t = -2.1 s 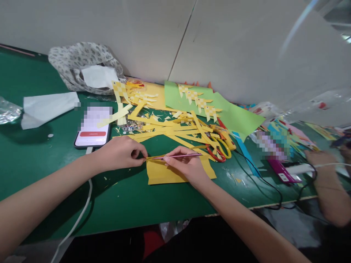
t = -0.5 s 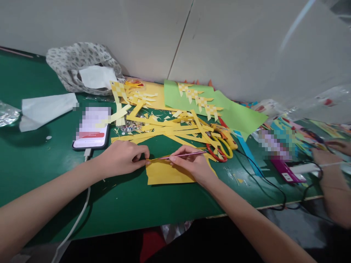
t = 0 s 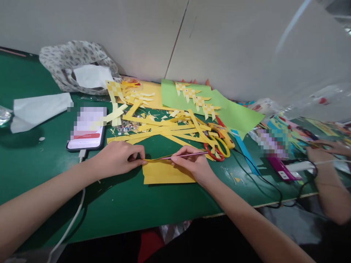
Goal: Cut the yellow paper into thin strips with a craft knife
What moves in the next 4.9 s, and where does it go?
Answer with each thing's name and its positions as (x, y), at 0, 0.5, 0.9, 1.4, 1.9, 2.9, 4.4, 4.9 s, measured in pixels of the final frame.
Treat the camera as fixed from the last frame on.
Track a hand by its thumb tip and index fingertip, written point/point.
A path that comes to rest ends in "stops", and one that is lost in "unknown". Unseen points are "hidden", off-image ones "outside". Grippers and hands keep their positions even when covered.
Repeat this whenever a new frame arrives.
pink craft knife: (186, 155) (180, 156) (177, 156) (176, 156) (178, 156) (178, 156) (196, 148) (187, 159)
thin yellow paper strip: hidden hidden hidden hidden hidden hidden (168, 145) (166, 138)
left hand: (143, 161)/(140, 161) (142, 159)/(142, 159) (138, 160)/(140, 161) (138, 160)/(140, 160) (138, 160)/(140, 160) (139, 160)/(140, 160) (141, 150)/(139, 151) (145, 159)/(143, 159)
right hand: (171, 158)/(175, 158) (163, 160)/(169, 160) (159, 159)/(164, 160) (160, 159)/(163, 159) (161, 158)/(167, 159) (162, 157)/(168, 159) (179, 148)/(182, 150) (170, 160)/(174, 163)

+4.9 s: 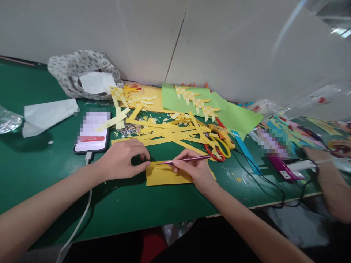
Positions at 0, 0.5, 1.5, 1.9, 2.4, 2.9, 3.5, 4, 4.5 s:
pink craft knife: (189, 159) (186, 152) (179, 165) (173, 172) (193, 172) (216, 177) (222, 172) (221, 166) (209, 176)
folded yellow paper sheet: (177, 175) (170, 170) (170, 173) (168, 174) (171, 173) (176, 175) (175, 173) (177, 166) (176, 165)
left hand: (148, 160)/(146, 160) (149, 160)/(149, 159) (149, 170)/(158, 170) (150, 172)/(155, 172) (151, 171)/(157, 171) (155, 174)/(162, 172) (144, 174)/(155, 175) (146, 167)/(149, 169) (147, 163)/(149, 165)
right hand: (172, 161)/(176, 163) (174, 160)/(171, 158) (177, 177)/(173, 183) (174, 182)/(161, 180) (188, 182)/(174, 170) (202, 177)/(199, 166) (206, 172)/(205, 168) (209, 163)/(205, 160) (193, 164)/(182, 166)

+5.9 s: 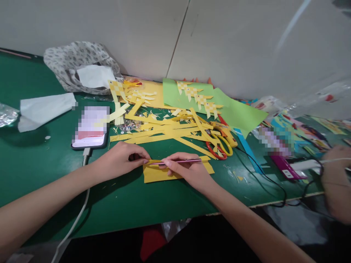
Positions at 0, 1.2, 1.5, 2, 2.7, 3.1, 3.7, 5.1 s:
pink craft knife: (180, 162) (195, 159) (201, 158) (192, 160) (180, 161) (180, 160) (193, 156) (182, 163)
left hand: (148, 160)/(149, 162) (143, 164)/(144, 163) stops
right hand: (164, 162)/(163, 163) (179, 159)/(178, 161) (187, 158)/(185, 160) (177, 159)/(175, 161) (164, 161)/(162, 162) (164, 161)/(162, 162) (178, 157)/(176, 159) (167, 163)/(164, 164)

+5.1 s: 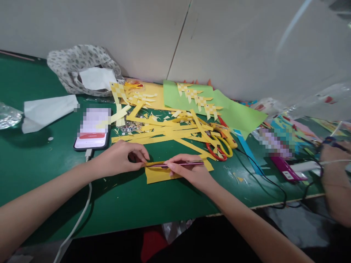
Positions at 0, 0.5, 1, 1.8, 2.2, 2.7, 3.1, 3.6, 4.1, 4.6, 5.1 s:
pink craft knife: (182, 164) (180, 163) (195, 157) (205, 153) (215, 153) (212, 155) (202, 155) (206, 154) (212, 153) (180, 162) (188, 157)
right hand: (167, 164)/(165, 165) (166, 162)/(164, 164) (181, 158)/(179, 160) (196, 154)/(193, 155) (204, 153)/(203, 154) (201, 155)/(198, 156) (190, 157)/(188, 157) (196, 154)/(194, 155) (196, 154)/(194, 154) (166, 163)/(164, 163) (174, 158)/(173, 160)

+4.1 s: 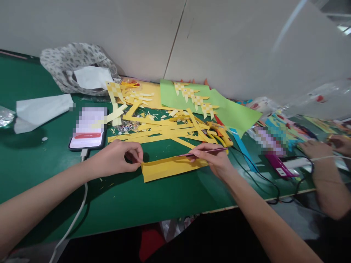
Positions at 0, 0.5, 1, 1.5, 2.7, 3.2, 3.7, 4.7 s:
pink craft knife: (207, 151) (177, 161) (184, 156) (202, 152) (182, 155) (181, 155) (193, 152) (215, 145)
folded yellow paper sheet: (174, 167) (172, 170) (172, 168) (173, 167) (145, 171) stops
right hand: (192, 152)/(190, 153) (163, 161)/(160, 162) (171, 157)/(169, 158) (191, 153)/(190, 153) (170, 156)/(168, 157) (169, 155)/(169, 156) (181, 152)/(180, 154) (201, 143)/(201, 144)

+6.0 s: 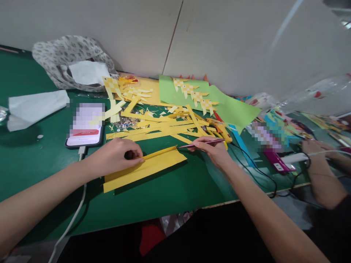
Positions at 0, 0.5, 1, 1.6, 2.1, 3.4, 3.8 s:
pink craft knife: (203, 143) (205, 143) (184, 149) (216, 137) (192, 148) (192, 149) (198, 149)
folded yellow paper sheet: (146, 168) (146, 168) (145, 169) (148, 168) (157, 166) (169, 163) (170, 157)
left hand: (143, 159)/(140, 161) (142, 159)/(139, 161) (142, 159)/(139, 160) (145, 158)/(141, 160) (155, 160)/(156, 150) (165, 158)/(157, 162) (167, 153)/(156, 159)
right hand: (193, 143)/(192, 144) (194, 142)/(192, 143) (173, 150)/(172, 151) (208, 130)/(202, 130) (168, 154)/(182, 143) (167, 152)/(186, 151) (172, 147)/(192, 154)

